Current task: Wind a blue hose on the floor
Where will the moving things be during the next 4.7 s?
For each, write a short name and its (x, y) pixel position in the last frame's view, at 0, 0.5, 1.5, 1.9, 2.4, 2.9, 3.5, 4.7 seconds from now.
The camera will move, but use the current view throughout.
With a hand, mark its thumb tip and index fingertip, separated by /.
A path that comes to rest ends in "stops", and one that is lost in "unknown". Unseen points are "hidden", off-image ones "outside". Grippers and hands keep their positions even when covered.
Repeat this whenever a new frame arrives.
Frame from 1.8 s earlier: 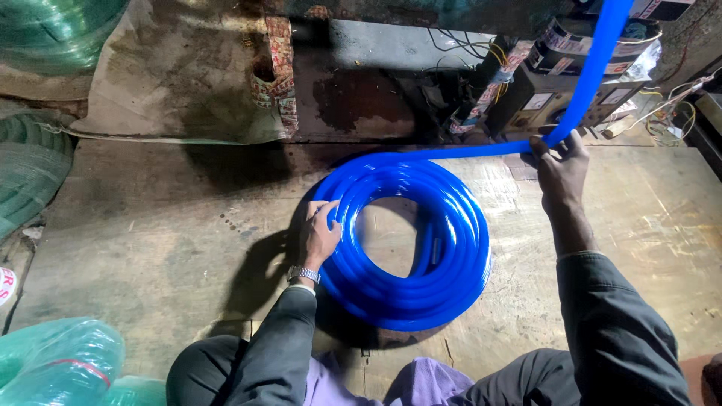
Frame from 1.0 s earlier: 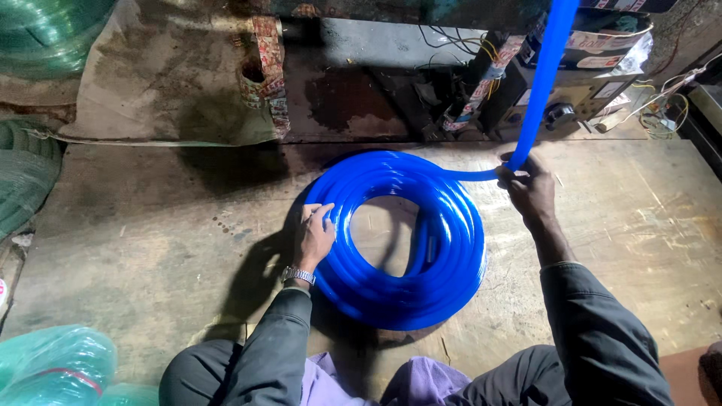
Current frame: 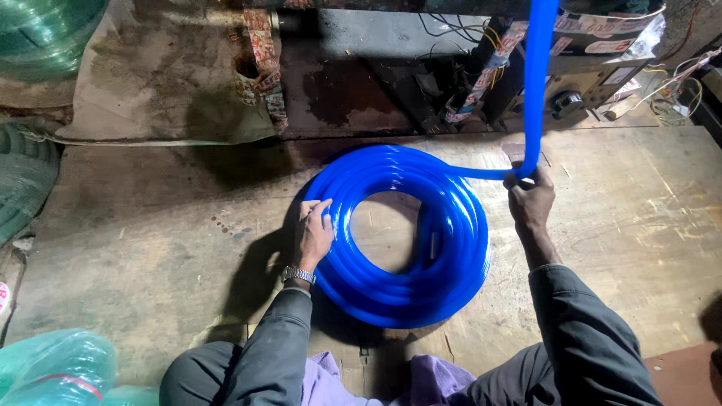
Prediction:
blue coiled hose: (396, 233) (396, 234) (399, 239) (400, 239) (403, 241) (407, 241) (433, 253) (422, 255)
left hand: (326, 218)/(331, 201) (326, 217)/(331, 201) (326, 225)/(326, 208) (330, 231)/(326, 210) (335, 236)/(327, 218) (446, 148)/(434, 122) (477, 169)/(487, 165) (419, 260)/(438, 257)
right hand: (503, 173)/(515, 160) (490, 194)/(500, 179) (494, 208)/(503, 196) (492, 241)/(500, 230) (478, 256)/(490, 244) (472, 265)/(475, 249) (474, 272)/(476, 252) (470, 273)/(484, 263)

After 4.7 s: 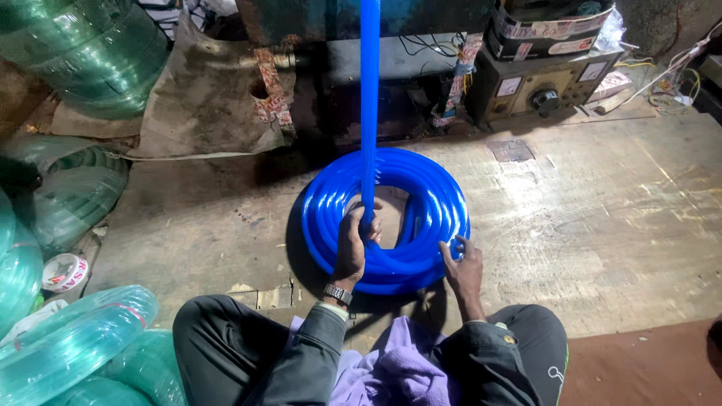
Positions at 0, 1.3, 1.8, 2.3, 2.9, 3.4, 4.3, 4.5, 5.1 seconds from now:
blue coiled hose: (386, 219) (381, 217) (378, 217) (377, 216) (377, 215) (372, 212) stops
left hand: (363, 206)/(381, 206) (344, 231)/(360, 235) (339, 232)/(344, 235) (345, 233)/(346, 243) (331, 201)/(317, 191) (307, 208)/(303, 204) (318, 206)/(306, 207) (319, 208)/(306, 208) (311, 208)/(299, 197)
right hand: (440, 243)/(456, 236) (433, 250)/(450, 235) (429, 251)/(447, 236) (398, 280)/(406, 275) (390, 287)/(385, 276) (385, 295)/(382, 282) (378, 291)/(373, 283) (378, 289)/(371, 281) (367, 284)/(364, 281)

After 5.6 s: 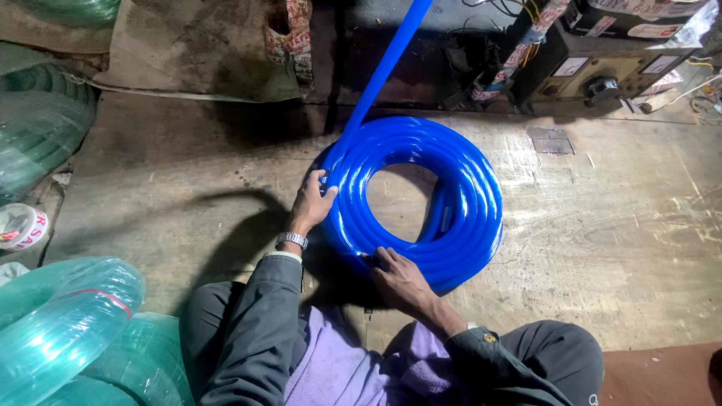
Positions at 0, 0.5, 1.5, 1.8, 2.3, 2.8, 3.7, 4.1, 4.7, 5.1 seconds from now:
left hand: (335, 187)/(324, 171) (336, 188)/(326, 170) (334, 187)/(329, 169) (335, 187)/(329, 167) (337, 191)/(339, 172) (334, 191)/(336, 173) (337, 179)/(340, 163) stops
right hand: (377, 277)/(376, 272) (360, 260)/(365, 248) (363, 290)/(369, 257) (360, 286)/(361, 260) (353, 264)/(348, 240) (339, 256)/(339, 239) (446, 6)/outside (446, 0)/outside (517, 80)/(529, 75) (523, 87)/(534, 83)

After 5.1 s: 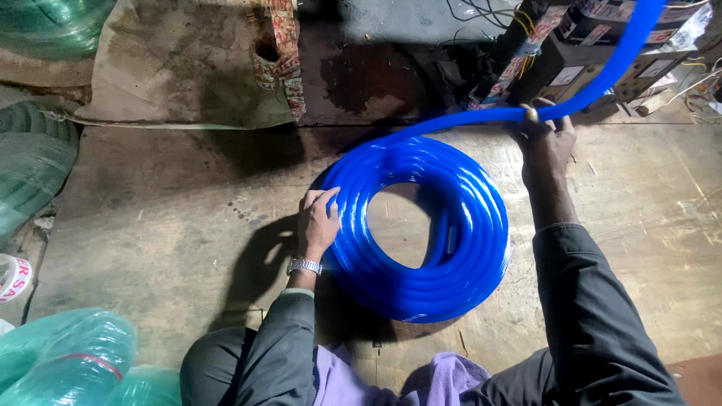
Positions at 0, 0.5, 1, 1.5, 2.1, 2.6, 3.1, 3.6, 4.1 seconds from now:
left hand: (333, 206)/(338, 188) (333, 205)/(339, 192) (332, 204)/(338, 192) (332, 205)/(338, 191) (332, 204)/(338, 191) (329, 202)/(336, 188) (332, 212)/(333, 194) (335, 220)/(335, 202) (337, 229)/(332, 207)
right hand: (526, 107)/(537, 102) (506, 139)/(512, 126) (499, 150)/(508, 138) (498, 160)/(507, 148) (506, 171)/(515, 160) (509, 176)/(520, 168) (511, 196)/(518, 186) (515, 209)/(521, 198) (522, 208)/(534, 197)

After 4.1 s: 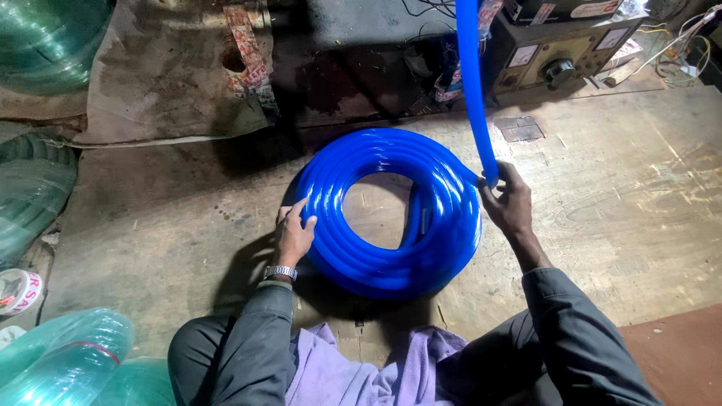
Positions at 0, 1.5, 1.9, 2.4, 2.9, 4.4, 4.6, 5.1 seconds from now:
blue coiled hose: (387, 211) (407, 218) (406, 218) (405, 218) (401, 216) stops
left hand: (312, 218)/(307, 198) (482, 167)/(453, 150) (450, 196)/(440, 187) (440, 223)/(438, 215) (436, 232)/(443, 235) (411, 253)/(407, 253) (393, 236)/(394, 234) (369, 216)/(346, 219)
right hand: (476, 179)/(487, 168) (466, 239)/(465, 223) (467, 243)/(471, 215) (483, 223)/(478, 213) (473, 224)/(481, 215) (469, 232)/(480, 217) (468, 232)/(482, 219) (472, 229)/(487, 223)

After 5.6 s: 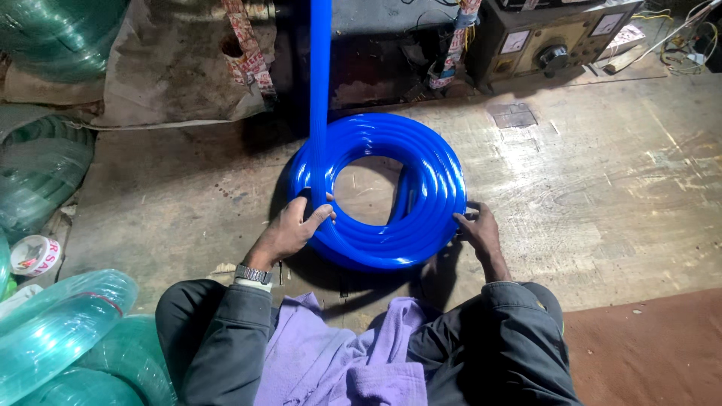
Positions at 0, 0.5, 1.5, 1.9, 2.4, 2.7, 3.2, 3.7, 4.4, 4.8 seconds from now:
left hand: (340, 201)/(320, 222) (331, 211)/(322, 217) (324, 222)/(318, 228) (318, 221)/(308, 235) (311, 227)/(295, 229) (311, 227)/(289, 222) (298, 192)/(278, 182) stops

